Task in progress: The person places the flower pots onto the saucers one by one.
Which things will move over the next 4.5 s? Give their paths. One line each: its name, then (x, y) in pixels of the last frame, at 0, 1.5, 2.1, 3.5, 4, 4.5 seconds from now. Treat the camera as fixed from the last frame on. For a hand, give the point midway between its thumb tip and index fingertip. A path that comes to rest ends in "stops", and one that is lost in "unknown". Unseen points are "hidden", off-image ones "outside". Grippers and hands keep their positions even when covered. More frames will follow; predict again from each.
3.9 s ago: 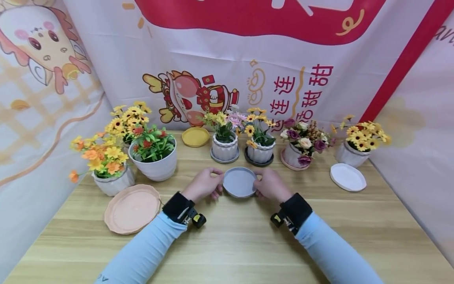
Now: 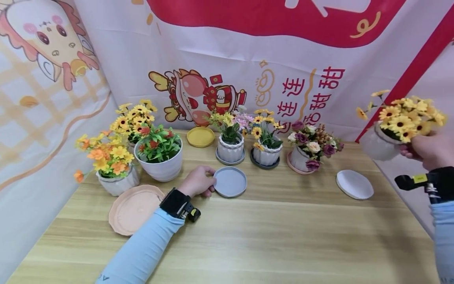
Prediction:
left hand: (213, 178) (213, 176) (212, 180) (205, 179) (160, 186) (108, 204)

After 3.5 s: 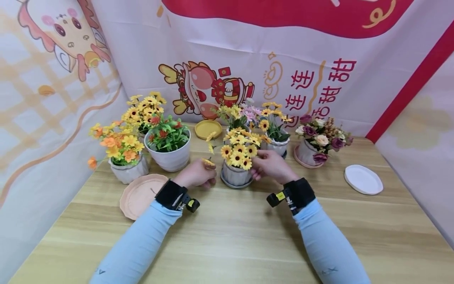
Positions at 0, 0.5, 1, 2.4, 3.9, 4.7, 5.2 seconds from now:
large peach-pink saucer: (145, 196) (145, 196) (145, 196) (251, 202) (283, 179) stops
left hand: (212, 171) (169, 176) (120, 191) (224, 192) (261, 175) stops
right hand: (248, 161) (262, 151) (274, 164) (292, 182) (299, 176) (370, 166) (355, 139)

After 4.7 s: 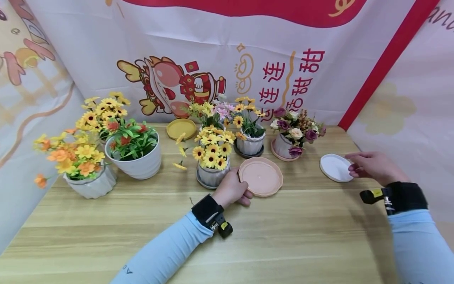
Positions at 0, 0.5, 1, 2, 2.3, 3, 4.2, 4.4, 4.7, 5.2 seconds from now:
white pot with green leaves and red flowers: (134, 151) (134, 151) (134, 151) (135, 151) (137, 140) (202, 104) (272, 161) stops
left hand: (240, 176) (240, 177) (242, 180) (241, 179) (242, 180) (223, 187) (238, 183) stops
right hand: (342, 156) (327, 131) (227, 104) (151, 137) (155, 131) (223, 102) (290, 157) (288, 158) stops

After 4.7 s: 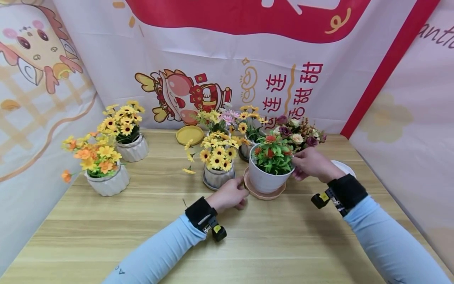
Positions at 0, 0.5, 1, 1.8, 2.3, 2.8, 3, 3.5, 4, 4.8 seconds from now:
left hand: (243, 184) (243, 184) (240, 184) (243, 183) (245, 183) (245, 185) (245, 185) (245, 186) (227, 188) (123, 195)
right hand: (287, 165) (287, 163) (287, 163) (284, 181) (288, 167) (287, 161) (287, 160) (289, 161) (303, 161) (309, 187)

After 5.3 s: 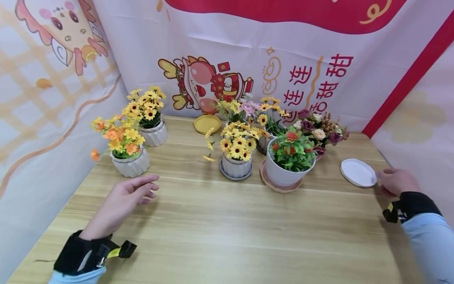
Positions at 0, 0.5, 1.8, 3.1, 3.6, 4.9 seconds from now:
white saucer: (358, 173) (359, 173) (208, 193) (191, 159) stops
left hand: (152, 179) (165, 175) (177, 179) (175, 159) (158, 166) (111, 150)

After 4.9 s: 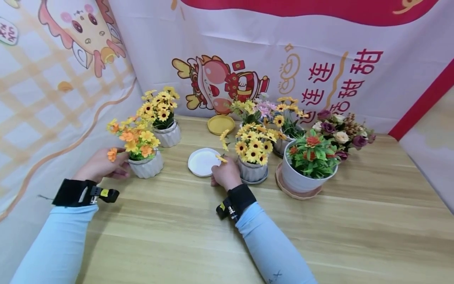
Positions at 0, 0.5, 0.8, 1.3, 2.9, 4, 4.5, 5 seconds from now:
white saucer: (204, 162) (204, 162) (204, 162) (206, 164) (200, 173) stops
ribbed pot of orange and yellow flowers: (141, 150) (142, 150) (146, 151) (182, 142) (200, 152) stops
yellow saucer: (221, 125) (221, 125) (221, 125) (221, 125) (221, 125) (221, 125) (218, 116) (215, 106)
left hand: (126, 151) (127, 158) (133, 155) (168, 146) (182, 142) unknown
right hand: (211, 169) (212, 168) (212, 168) (212, 169) (210, 168) (236, 185) (265, 194) (294, 194)

